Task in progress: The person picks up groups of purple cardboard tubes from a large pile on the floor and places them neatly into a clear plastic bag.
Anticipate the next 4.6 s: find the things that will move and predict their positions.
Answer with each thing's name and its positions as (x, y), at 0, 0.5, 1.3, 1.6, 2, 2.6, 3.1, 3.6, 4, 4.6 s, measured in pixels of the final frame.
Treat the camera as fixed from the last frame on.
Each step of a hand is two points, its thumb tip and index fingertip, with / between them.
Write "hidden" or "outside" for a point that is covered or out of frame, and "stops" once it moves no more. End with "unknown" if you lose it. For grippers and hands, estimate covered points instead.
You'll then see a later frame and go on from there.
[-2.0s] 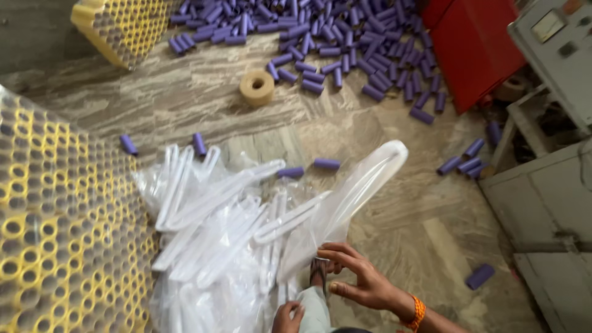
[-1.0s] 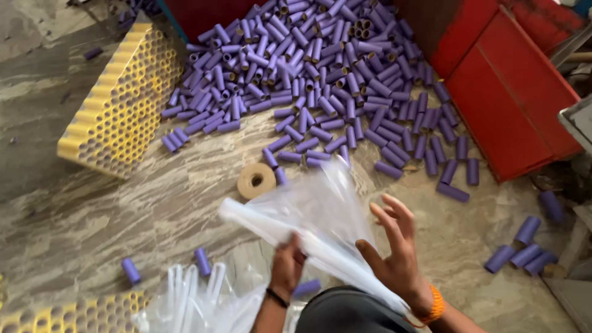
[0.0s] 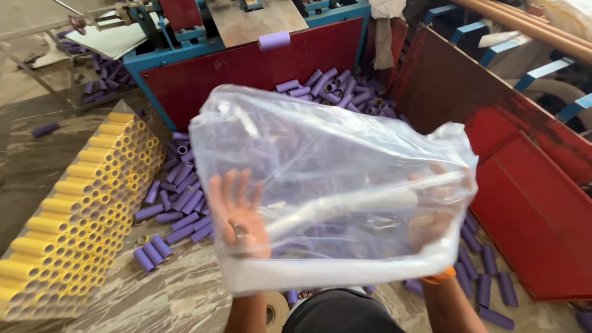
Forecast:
clear plastic bag: (333, 190) (349, 154) outside outside outside outside (425, 324) (413, 321) stops
bunch of purple cardboard tubes: hidden hidden hidden hidden hidden outside outside outside outside (336, 233)
left hand: (235, 223)/(217, 177) (244, 126)/(202, 83) (403, 277)/(406, 256) (409, 299)/(396, 292) outside/(443, 323) (395, 309)/(392, 301) (387, 329)/(396, 325) (340, 273)/(349, 270) (313, 271)/(316, 262) (297, 258)/(305, 249)
right hand: (469, 199)/(460, 162) (497, 205)/(473, 179) outside outside outside outside (438, 304)/(444, 311) outside outside (344, 266)/(341, 258)

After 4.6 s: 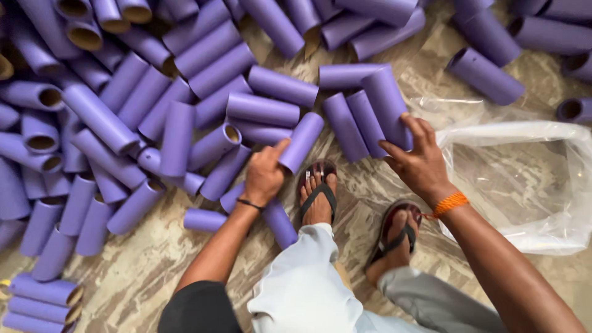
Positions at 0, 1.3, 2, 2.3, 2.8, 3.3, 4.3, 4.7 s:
bunch of purple cardboard tubes: (301, 142) (309, 128) (303, 36) (319, 61) (408, 21) (342, 69) (396, 127) outside
bunch of purple cardboard tubes: (381, 111) (387, 94) (582, 36) (545, 26) outside (455, 57) (516, 134) outside
left hand: (277, 167)/(290, 145) (283, 121)/(271, 97) (262, 33)/(273, 15) (267, 57)/(275, 41) (348, 37)/(358, 31) (312, 105)/(312, 100) (359, 133)/(380, 118) (568, 242)/outside
right hand: (390, 160)/(384, 148) (387, 127)/(400, 97) (538, 90)/(571, 81) (475, 82)/(514, 67) (575, 70)/(584, 64) (410, 107)/(446, 103) (498, 144)/(497, 124) outside

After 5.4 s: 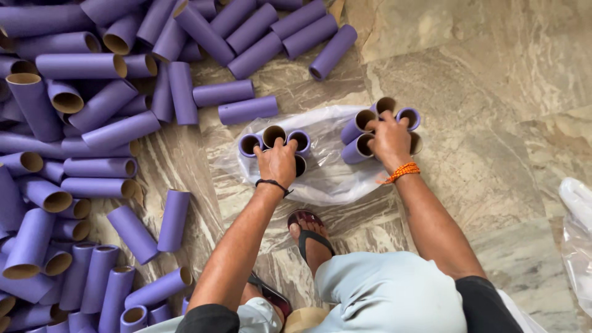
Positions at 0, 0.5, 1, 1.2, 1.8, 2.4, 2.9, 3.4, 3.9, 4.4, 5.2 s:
clear plastic bag: (324, 157) (324, 157) (326, 175) (331, 177) (332, 168) (331, 164) (314, 175) (308, 170) (293, 177) stops
bunch of purple cardboard tubes: (275, 150) (303, 150) (286, 170) (286, 170) (286, 170) (286, 170) (286, 170) (286, 170) (286, 170) hidden hidden
bunch of purple cardboard tubes: (379, 131) (368, 151) (354, 163) (354, 163) (354, 163) (354, 163) (332, 169) (336, 169) (312, 197) hidden hidden
bunch of purple cardboard tubes: hidden hidden hidden hidden hidden hidden hidden hidden hidden (200, 275) (119, 284)
left hand: (285, 152)/(292, 148) (317, 195)/(321, 178) (274, 142)/(261, 146) (275, 135)/(265, 148) (257, 141)/(251, 136) (242, 165)/(241, 159) (230, 167)/(229, 156) (225, 160)/(221, 148) (151, 274)/(139, 253) outside outside
right hand: (375, 141)/(370, 125) (350, 197)/(348, 185) (394, 142)/(398, 143) (393, 137)/(393, 145) (407, 143)/(421, 142) (375, 165)/(378, 150) (345, 183)/(355, 149) (307, 179)/(318, 142) (293, 180)/(293, 158) (220, 264)/(183, 265) (132, 273)/(118, 278)

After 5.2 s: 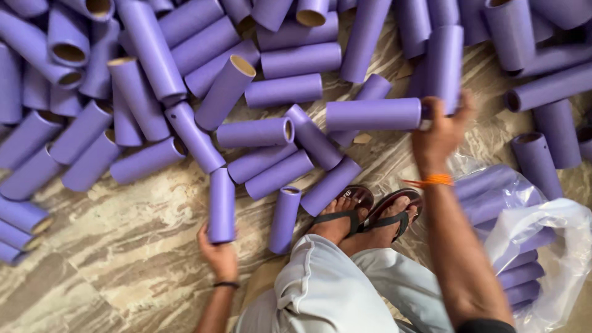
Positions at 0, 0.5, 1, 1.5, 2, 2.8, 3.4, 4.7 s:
bunch of purple cardboard tubes: (221, 205) (282, 233) (289, 175) (271, 166) (251, 130) (308, 138) (293, 149) (569, 283)
bunch of purple cardboard tubes: (407, 97) (426, 125) (455, 118) (336, 200) (354, 135) (393, 7) (504, 12) outside
left hand: (226, 228)/(216, 219) (252, 232)/(257, 224) (267, 196)/(270, 184) (245, 178)/(247, 166) (211, 150)/(218, 138) (284, 147)/(289, 137) (284, 167)/(295, 153) (522, 296)/(532, 299)
right hand: (420, 109)/(426, 100) (419, 168)/(420, 153) (452, 157)/(464, 151) (367, 189)/(358, 180) (375, 165)/(363, 154) (435, 25)/(426, 11) (469, 55)/(492, 39) outside

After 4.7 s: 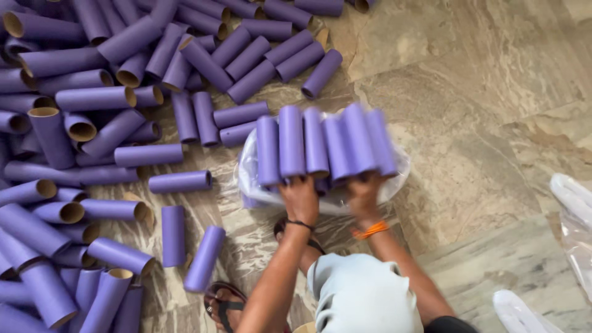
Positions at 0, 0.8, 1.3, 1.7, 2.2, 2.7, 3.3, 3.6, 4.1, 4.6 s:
clear plastic bag: (322, 166) (313, 172) (316, 165) (306, 155) (316, 156) (325, 166) (315, 165) (307, 163) (294, 171) (267, 178)
bunch of purple cardboard tubes: (291, 144) (278, 161) (278, 161) (278, 161) (278, 161) (278, 161) (278, 161) hidden hidden hidden
bunch of purple cardboard tubes: (359, 142) (343, 157) (343, 157) (343, 157) (343, 157) (343, 157) (343, 157) hidden hidden hidden
left hand: (305, 180)/(307, 173) (252, 127)/(240, 140) (242, 165)/(237, 156) (238, 183)/(231, 153) (374, 201)/(377, 179) (415, 188)/(421, 176) (244, 163)/(222, 161) (198, 189)/(197, 178) (186, 176)/(178, 174) (151, 237)/(124, 224)
right hand: (355, 176)/(367, 160) (379, 130)/(376, 147) (405, 151)/(413, 139) (408, 149)/(407, 142) (421, 134)/(425, 128) (430, 150)/(432, 138) (409, 140)/(404, 137) (435, 124)/(432, 112) (393, 140)/(391, 137) (286, 181)/(272, 167)

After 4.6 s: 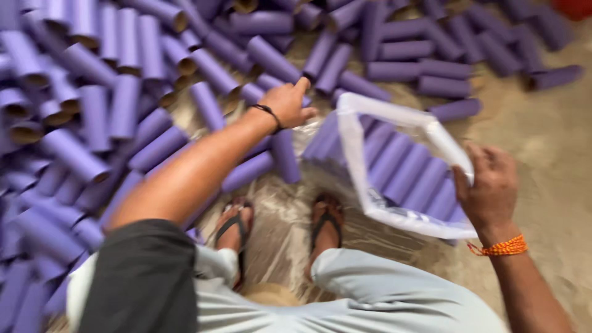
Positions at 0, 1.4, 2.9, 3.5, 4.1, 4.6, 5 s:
bunch of purple cardboard tubes: hidden (223, 217) (183, 229) (137, 139) (220, 173) (458, 110) (424, 150)
bunch of purple cardboard tubes: hidden (285, 138) (239, 83) (273, 139) (300, 151) (586, 191) (490, 195)
left hand: (311, 115)/(301, 90) (193, 226)/(195, 216) (153, 242)/(151, 234) (108, 175)/(114, 162) (230, 181)/(241, 172) (414, 145)/(431, 139) (398, 208)/(419, 192)
right hand: (452, 173)/(462, 153) (301, 128)/(300, 112) (259, 90)/(256, 90) (279, 158)/(291, 145) (297, 163)/(287, 155) (540, 230)/(554, 223) (440, 235)/(452, 224)

